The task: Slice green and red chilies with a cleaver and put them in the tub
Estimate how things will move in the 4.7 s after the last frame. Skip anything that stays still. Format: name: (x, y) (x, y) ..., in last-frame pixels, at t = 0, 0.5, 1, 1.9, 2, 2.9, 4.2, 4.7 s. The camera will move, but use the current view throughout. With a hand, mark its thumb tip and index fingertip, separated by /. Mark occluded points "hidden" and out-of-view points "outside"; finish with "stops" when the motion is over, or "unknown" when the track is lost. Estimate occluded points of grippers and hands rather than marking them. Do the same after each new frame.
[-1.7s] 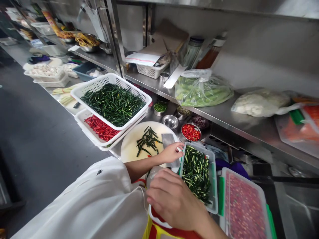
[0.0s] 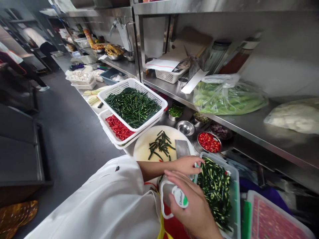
large clear plastic water bottle: (170, 186) (173, 191) (184, 193) hidden hidden (270, 114) stops
white and green bottle cap: (180, 197) (179, 202) (181, 200) hidden hidden (272, 126) stops
cleaver with black handle: (183, 149) (183, 149) (183, 149) (183, 149) (183, 149) (183, 149) (186, 173) (184, 171)
green chili: hidden hidden hidden (172, 160) (172, 160) (172, 160) (178, 165) (177, 163)
left hand: (202, 173)/(206, 164) (201, 173)/(206, 165) (201, 171)/(206, 164) (162, 132)/(161, 130) (163, 132)/(161, 131) (164, 150)/(164, 150) (176, 163)/(176, 165) (176, 163)/(175, 165)
right hand: (174, 194)/(165, 178) (174, 215)/(172, 192) (170, 207)/(171, 180) unknown

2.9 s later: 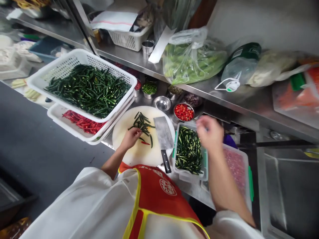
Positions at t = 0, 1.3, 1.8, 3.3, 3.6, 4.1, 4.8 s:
cleaver with black handle: (163, 137) (165, 148) (164, 147) (166, 148) (165, 147) (164, 139) (163, 148)
green chili: (151, 140) (158, 142) (158, 140) (158, 143) (157, 141) (155, 139) hidden
left hand: (142, 133)/(142, 133) (157, 141)/(157, 142) (157, 140)/(157, 142) (156, 140)/(157, 142) (157, 140)/(156, 142) (156, 135)/(155, 137) (149, 125)/(148, 126)
right hand: (198, 124)/(199, 117) (170, 170)/(168, 173) (168, 167)/(166, 170) (167, 170)/(165, 174) (168, 170)/(166, 175) (165, 159)/(163, 164) (166, 169)/(166, 175)

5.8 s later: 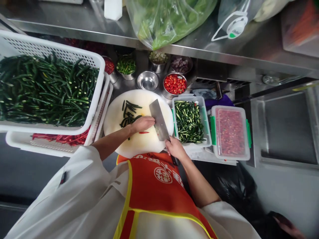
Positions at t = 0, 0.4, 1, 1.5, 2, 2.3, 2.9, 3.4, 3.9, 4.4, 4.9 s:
cleaver with black handle: (160, 121) (163, 132) (167, 131) (168, 135) (164, 125) (161, 135) (164, 132) (163, 132) (163, 128) (164, 132) (163, 134)
small red chili: (144, 133) (146, 133) (157, 127) (157, 127) (154, 128) hidden hidden hidden hidden hidden hidden
green chili: hidden hidden hidden hidden hidden (145, 126) (153, 127) (155, 128) (152, 124) hidden hidden
green chili: hidden hidden hidden hidden hidden hidden hidden hidden (146, 129) (154, 130) (154, 131)
left hand: (154, 124)/(154, 125) (144, 134)/(143, 133) (155, 125)/(156, 126) (155, 125)/(155, 127) (146, 120)/(147, 121) (142, 124)/(141, 126) (150, 125)/(151, 126) (154, 125)/(152, 127) (144, 126)/(143, 128) (151, 130)/(150, 132) (152, 129)/(153, 129)
right hand: (166, 141)/(168, 145) (171, 151)/(174, 156) (174, 150)/(174, 156) (176, 154)/(178, 159) (170, 145)/(171, 151) (170, 154)/(170, 160) (171, 151)/(172, 157) (171, 152)/(172, 157) (170, 148)/(170, 154) (171, 151)/(170, 155) (171, 153)/(170, 156)

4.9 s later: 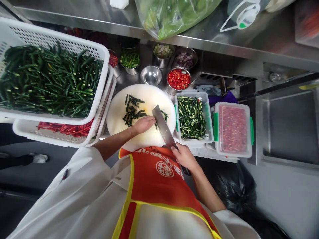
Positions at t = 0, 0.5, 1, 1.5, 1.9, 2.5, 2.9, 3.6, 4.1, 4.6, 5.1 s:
cleaver with black handle: (164, 128) (167, 130) (163, 125) (165, 126) (168, 132) (162, 127) (165, 126) (161, 122) (163, 132) (164, 131) (161, 125)
green chili: hidden hidden (143, 114) (157, 127) (157, 126) hidden hidden hidden hidden hidden hidden
green chili: hidden hidden hidden hidden hidden (143, 114) (156, 124) (155, 123) hidden hidden hidden
left hand: (154, 123)/(155, 124) (155, 122)/(157, 123) (142, 117)/(143, 119) (155, 125)/(156, 127) (155, 124)/(156, 125) (141, 115)/(141, 115) (153, 122)/(155, 122) (154, 122)/(155, 123) (138, 118)/(138, 118) (151, 124)/(151, 126) (149, 119)/(149, 120)
right hand: (172, 147)/(171, 150) (175, 147)/(174, 152) (172, 144)/(173, 151) (172, 145)/(172, 150) (175, 149)/(177, 154) (172, 146)/(174, 152) (171, 145)/(174, 150) (169, 141)/(171, 146) (173, 149)/(176, 154) (174, 150)/(177, 154) (169, 143)/(172, 148)

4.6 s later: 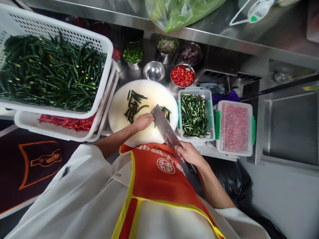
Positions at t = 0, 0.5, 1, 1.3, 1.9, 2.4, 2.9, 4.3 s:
cleaver with black handle: (166, 128) (163, 122) (168, 127) (165, 127) (158, 117) (165, 127) (165, 126) (164, 129)
green chili: (143, 107) (143, 107) (152, 118) (154, 123) (153, 124) hidden hidden hidden
green chili: hidden hidden hidden hidden hidden (143, 107) (153, 119) hidden
left hand: (153, 121)/(153, 123) (151, 115)/(151, 117) (149, 116)/(151, 118) (153, 123)/(153, 124) (152, 121)/(152, 122) (141, 110)/(141, 112) (152, 116)/(152, 119) (142, 105)/(143, 106)
right hand: (176, 147)/(178, 151) (171, 140)/(173, 144) (176, 145)/(179, 150) (174, 145)/(177, 149) (166, 135)/(167, 140) (175, 145)/(178, 150) stops

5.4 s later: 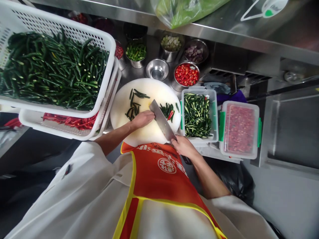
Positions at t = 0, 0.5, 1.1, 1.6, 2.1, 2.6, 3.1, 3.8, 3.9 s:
cleaver with black handle: (163, 121) (166, 126) (168, 125) (167, 124) (168, 124) (167, 117) (168, 125) (166, 123) (166, 123)
green chili: hidden (144, 96) (156, 118) (156, 119) (155, 118) (152, 117) hidden hidden hidden
green chili: hidden hidden (143, 99) (143, 99) (143, 99) (143, 99) (150, 107) (154, 119) (154, 119)
left hand: (154, 119)/(155, 120) (140, 98)/(142, 98) (155, 119)/(155, 121) (154, 120)/(155, 121) (154, 120)/(155, 122) (149, 113)/(150, 115) (148, 108)/(149, 110) (152, 118)/(153, 119) (152, 118)/(154, 119)
right hand: (172, 140)/(173, 145) (177, 145)/(180, 151) (177, 143)/(180, 148) (179, 142)/(184, 148) (182, 143)/(187, 148) (175, 136)/(179, 142) (177, 143)/(180, 148) (175, 142)/(178, 146) (175, 142)/(178, 146)

